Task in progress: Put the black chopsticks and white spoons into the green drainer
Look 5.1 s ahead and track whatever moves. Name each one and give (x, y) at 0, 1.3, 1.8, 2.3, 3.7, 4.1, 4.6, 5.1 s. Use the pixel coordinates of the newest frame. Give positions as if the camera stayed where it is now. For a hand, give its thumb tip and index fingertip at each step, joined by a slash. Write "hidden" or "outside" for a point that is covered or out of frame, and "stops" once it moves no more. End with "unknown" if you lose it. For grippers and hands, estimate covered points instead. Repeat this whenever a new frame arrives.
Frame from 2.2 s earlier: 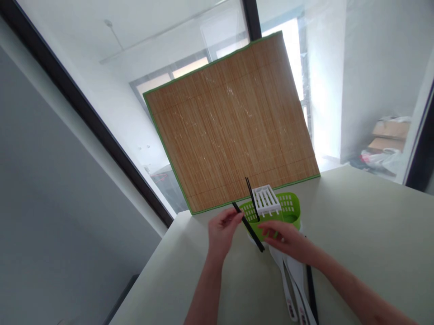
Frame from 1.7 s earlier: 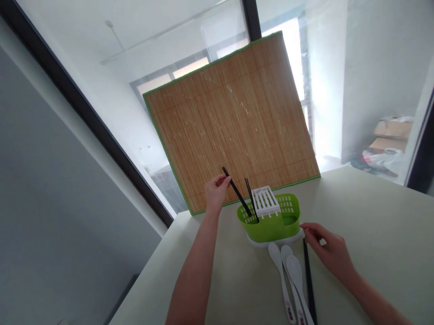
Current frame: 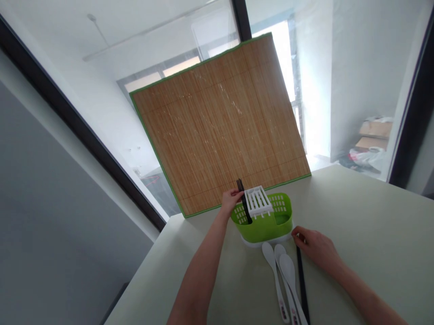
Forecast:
pair of black chopsticks: (302, 282) (305, 281) (320, 283) (337, 284) (302, 253) (213, 191) (235, 203) (241, 204)
left hand: (245, 192)/(243, 192) (245, 198)/(244, 202) (237, 196)/(236, 195) (253, 249)/(256, 240) (300, 241)/(302, 239) (216, 189)/(211, 186) (236, 198)/(234, 198) (244, 202)/(242, 204)
right hand: (297, 235)/(294, 237) (301, 250)/(304, 254) unknown

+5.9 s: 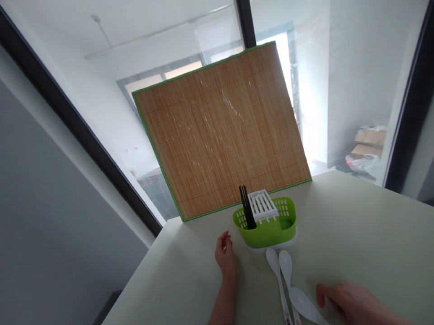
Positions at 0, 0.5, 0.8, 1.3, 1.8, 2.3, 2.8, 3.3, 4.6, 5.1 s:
white spoon: (307, 307) (317, 305) (313, 277) (285, 260) (236, 197) (240, 212) (243, 214) (243, 214) (243, 214) hidden
white spoon: (289, 281) (289, 281) (289, 281) (289, 281) (289, 281) (289, 281) (289, 281) (293, 281) (234, 205) (242, 212)
left hand: (229, 238)/(228, 234) (230, 240)/(230, 235) (231, 236)/(229, 231) (264, 233)/(262, 229) (220, 186)/(218, 188) (234, 204)/(233, 207) (227, 221)/(224, 216) (267, 247)/(266, 240) (227, 198)/(226, 199) (236, 206)/(236, 209)
right hand: outside/(324, 310) (338, 315)/(339, 320) (302, 272)/(315, 279) (276, 254)/(285, 259) (288, 241)/(292, 248) (289, 248)/(286, 249) (287, 252)/(287, 253) (287, 243)/(285, 247) (291, 246)/(284, 240) (288, 245)/(283, 241)

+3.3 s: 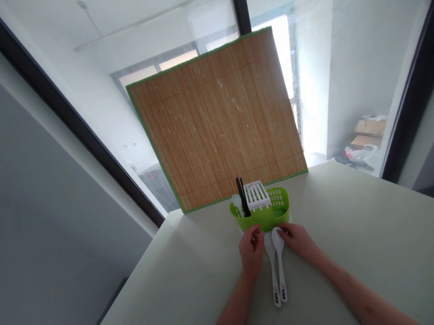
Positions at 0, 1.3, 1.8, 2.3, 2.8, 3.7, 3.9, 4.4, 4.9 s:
white spoon: (280, 261) (226, 195) (236, 202) (237, 203) (237, 203) (237, 203) (237, 203) hidden hidden
white spoon: (273, 266) (273, 266) (273, 266) (273, 266) (273, 266) (263, 257) (234, 220) (231, 197) (237, 204)
left hand: (260, 233)/(259, 227) (221, 189)/(221, 190) (231, 197)/(232, 200) (232, 202)/(227, 191) (258, 239)/(258, 232) (257, 233)/(259, 238) (224, 211)/(225, 210) (223, 190)/(223, 190) (233, 199)/(232, 195)
right hand: (279, 230)/(278, 233) (281, 231)/(276, 226) (279, 231)/(274, 228) (278, 232)/(273, 230) (273, 236)/(273, 235) (271, 236)/(268, 236) (274, 234)/(269, 235) (273, 237)/(269, 236) (271, 240)/(268, 240)

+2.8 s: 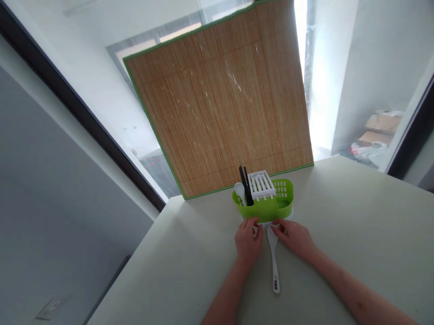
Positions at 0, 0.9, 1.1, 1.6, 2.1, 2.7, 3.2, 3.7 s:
white spoon: (274, 255) (264, 247) (238, 209) (235, 186) (239, 193) (240, 193) (240, 193) hidden
left hand: (258, 229)/(259, 222) (259, 224)/(260, 228) (228, 200)/(228, 199) (226, 179)/(226, 179) (235, 188)/(234, 185) (235, 192)/(232, 182) (240, 224)/(240, 220) (242, 226)/(243, 225)
right hand: (274, 227)/(274, 226) (273, 227)/(269, 226) (276, 225)/(271, 225) (275, 228)/(270, 227) (273, 230)/(268, 230) (272, 231)/(268, 231) (268, 244)/(268, 249) (262, 205)/(266, 186)

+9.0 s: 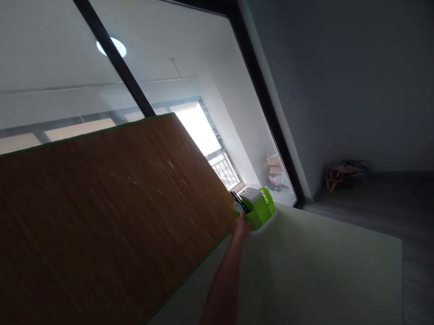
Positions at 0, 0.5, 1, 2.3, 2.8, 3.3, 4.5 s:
green utensil drainer: (256, 210) (254, 218) (218, 264) outside stops
bunch of white spoons: (238, 208) (238, 208) (238, 208) outside outside outside hidden
left hand: (252, 221)/(246, 216) (249, 225)/(245, 225) (203, 285)/(199, 291) outside/(170, 318) (187, 324)/(183, 323) outside unknown

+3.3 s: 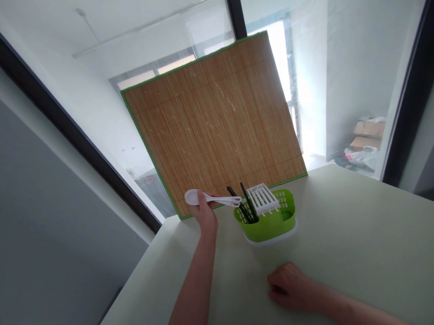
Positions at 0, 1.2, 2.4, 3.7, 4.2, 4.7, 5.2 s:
bunch of white spoons: (210, 199) (154, 302) (146, 314) stops
bunch of black chopsticks: (245, 206) (245, 206) (247, 200) (171, 265) (133, 288) (135, 290) (133, 308)
left hand: (202, 192)/(207, 195) (156, 287)/(145, 291) (245, 191)/(246, 196) (179, 240)/(181, 243) (138, 289)/(136, 292) (140, 294)/(136, 298) (139, 276)/(130, 282)

